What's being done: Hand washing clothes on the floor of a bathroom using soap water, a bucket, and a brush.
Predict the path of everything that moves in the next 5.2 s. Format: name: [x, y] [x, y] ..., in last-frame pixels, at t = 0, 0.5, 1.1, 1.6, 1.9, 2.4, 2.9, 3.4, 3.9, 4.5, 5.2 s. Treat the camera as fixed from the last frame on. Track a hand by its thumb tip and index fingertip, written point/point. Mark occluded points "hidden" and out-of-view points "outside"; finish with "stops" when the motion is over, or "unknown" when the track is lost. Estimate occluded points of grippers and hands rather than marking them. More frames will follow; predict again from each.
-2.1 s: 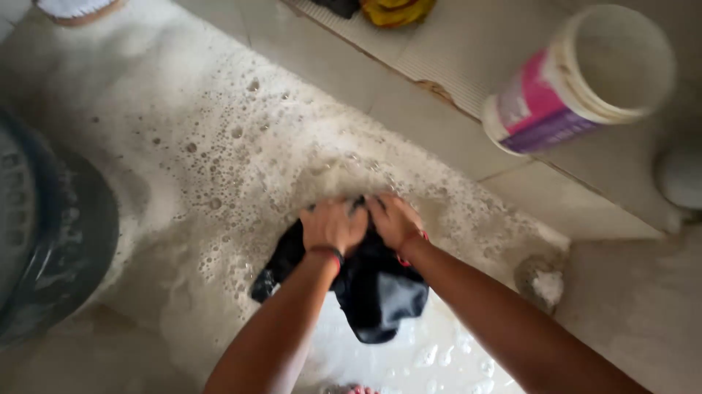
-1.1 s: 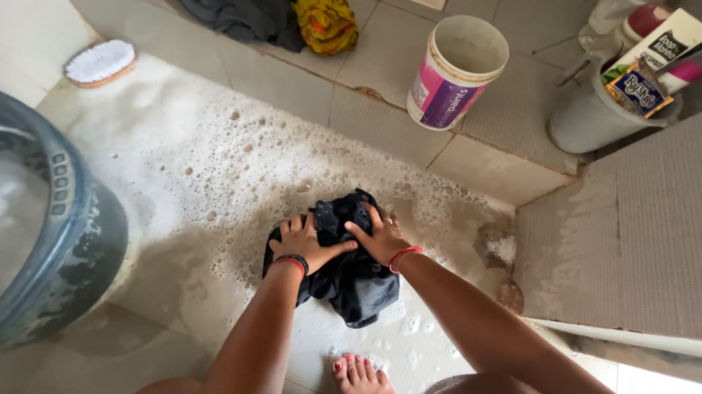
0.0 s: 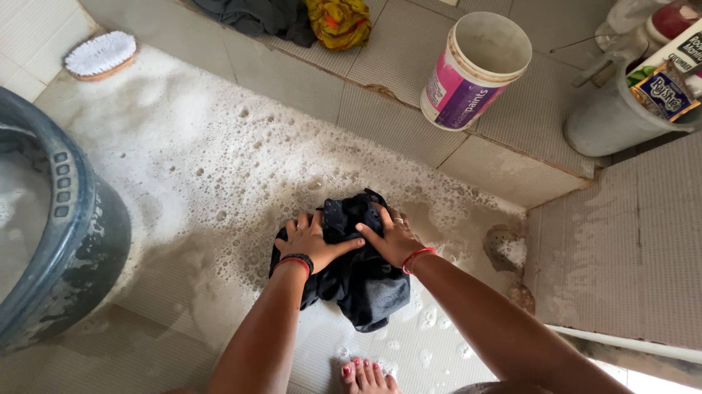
black wet garment: [348, 260] [349, 263] [347, 262] [346, 255] [329, 206] [306, 213] [323, 232] [324, 223] [326, 221] [329, 216] [344, 246]
left hand: [363, 248]/[319, 214] [362, 247]/[319, 213] [360, 245]/[317, 211] [349, 230]/[317, 214] [320, 224]/[287, 207] [198, 163]/[215, 177] [324, 227]/[314, 222] [336, 228]/[325, 214] [326, 172]/[314, 173] [319, 156]/[288, 150] [337, 190]/[340, 195]
right hand: [358, 229]/[375, 202] [359, 229]/[377, 203] [359, 229]/[377, 203] [364, 271]/[373, 209] [351, 235]/[352, 186] [375, 165]/[392, 162] [338, 226]/[347, 214] [331, 213]/[335, 206] [331, 163]/[326, 176] [327, 147]/[329, 153] [346, 186]/[349, 195]

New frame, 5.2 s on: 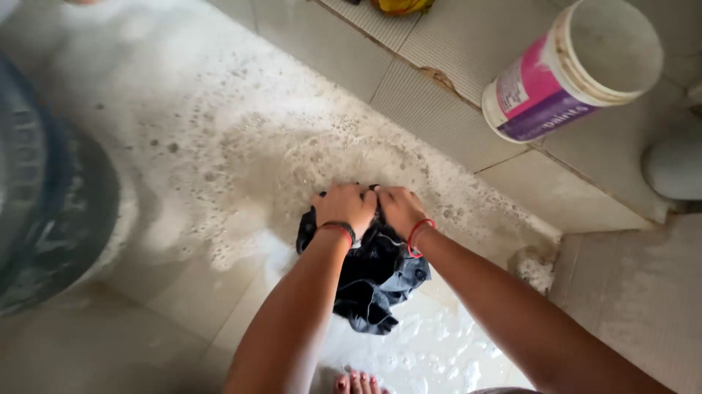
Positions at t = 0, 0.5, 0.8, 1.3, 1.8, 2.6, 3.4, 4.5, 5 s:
black wet garment: [367, 258] [372, 265] [378, 281] [381, 257] [380, 264] [399, 221] [411, 223] [393, 245] [388, 223]
left hand: [369, 196]/[369, 199] [368, 207]/[365, 204] [373, 223]/[368, 217] [354, 255]/[356, 230] [330, 259]/[349, 248] [411, 219]/[397, 205] [409, 218]/[421, 214] [405, 193]/[390, 192] [383, 232]/[374, 222]
right hand: [377, 190]/[377, 198] [384, 253]/[395, 198] [400, 274]/[412, 221] [429, 324]/[403, 273] [423, 269]/[431, 226] [419, 216]/[409, 211] [410, 223]/[439, 172] [403, 179]/[405, 183] [400, 227]/[402, 214]

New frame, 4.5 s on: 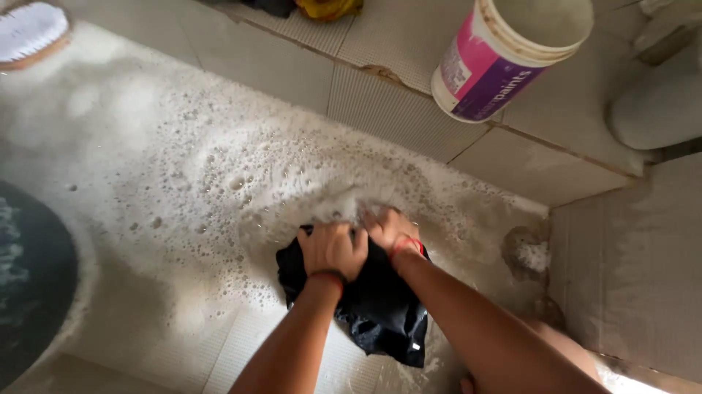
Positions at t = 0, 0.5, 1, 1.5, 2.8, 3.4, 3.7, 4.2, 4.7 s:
black wet garment: [364, 287] [335, 261] [345, 279] [338, 278] [362, 317] [357, 313] [358, 287] [356, 275] [354, 272]
left hand: [363, 231]/[350, 231] [333, 282]/[326, 272] [310, 221]/[302, 227] [317, 211]/[270, 198] [334, 242]/[309, 223] [368, 273]/[356, 260] [346, 228]/[334, 229] [332, 209]/[324, 224] [326, 207]/[321, 226]
right hand: [365, 215]/[371, 217] [350, 272]/[353, 257] [351, 217]/[360, 206] [320, 209]/[346, 187] [335, 241]/[343, 226] [375, 271]/[373, 266] [361, 234]/[358, 227] [344, 210]/[349, 211] [339, 203]/[351, 207]

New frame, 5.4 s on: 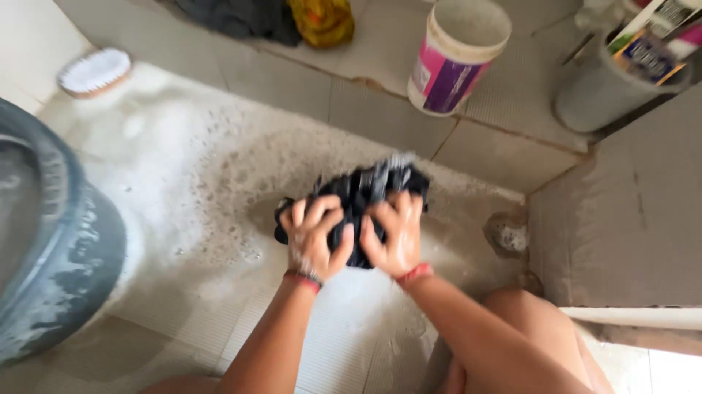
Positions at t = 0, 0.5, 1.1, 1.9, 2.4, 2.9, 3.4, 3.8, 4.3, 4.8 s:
black wet garment: [353, 208] [342, 236] [346, 240] [338, 298] [346, 288] [349, 271] [335, 236] [331, 244] [342, 228] [342, 235]
left hand: [346, 226]/[338, 215] [262, 179]/[252, 190] [348, 185]/[341, 177] [349, 236]/[335, 235] [357, 247]/[346, 235] [352, 201]/[342, 210] [335, 216]/[327, 205] [272, 186]/[262, 197] [355, 209]/[339, 197] [348, 181]/[329, 194]
right hand: [361, 224]/[365, 215] [406, 157]/[408, 163] [352, 177]/[354, 177] [349, 253]/[351, 241] [353, 224]/[354, 225] [355, 191]/[357, 199] [341, 187]/[349, 191] [386, 182]/[387, 178] [357, 197]/[369, 182] [353, 181]/[363, 185]

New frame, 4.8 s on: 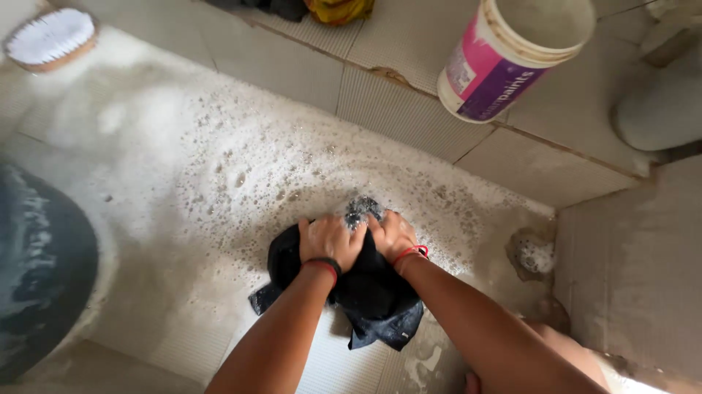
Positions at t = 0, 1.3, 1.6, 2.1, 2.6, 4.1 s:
black wet garment: [353, 278] [342, 281] [352, 273] [335, 287] [328, 293] [320, 285]
left hand: [363, 223]/[341, 234] [355, 248]/[345, 236] [347, 222]/[339, 223] [335, 270]/[294, 239] [297, 252]/[290, 239] [334, 352]/[300, 257]
right hand: [368, 217]/[379, 219] [361, 250]/[362, 229] [355, 224]/[354, 214] [344, 265]/[365, 225] [349, 323]/[370, 249] [340, 342]/[303, 259]

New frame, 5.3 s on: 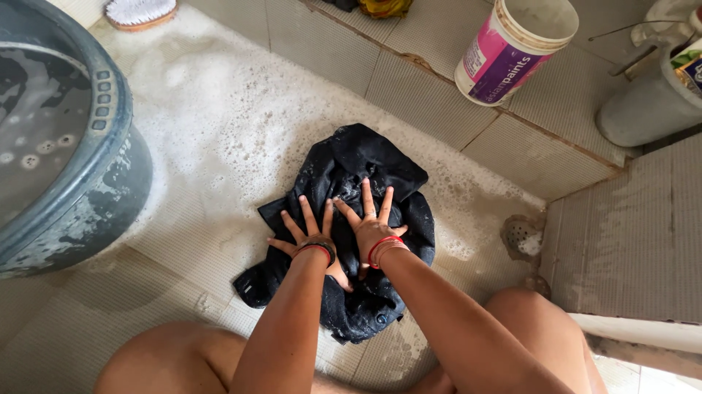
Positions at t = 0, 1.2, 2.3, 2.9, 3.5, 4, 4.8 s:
black wet garment: [346, 230] [364, 188] [364, 223] [361, 238] [358, 235] [345, 247] [353, 198]
left hand: [354, 284]/[327, 197] [322, 119]/[305, 122] [357, 157]/[334, 139] [365, 166]/[340, 172] [366, 166]/[329, 155] [386, 219]/[375, 209] [353, 210]/[345, 207]
right hand: [361, 279]/[334, 198] [401, 148]/[419, 128] [379, 149]/[374, 157] [378, 167]/[379, 174] [374, 168]/[383, 167] [390, 214]/[389, 203] [388, 210]/[388, 204]

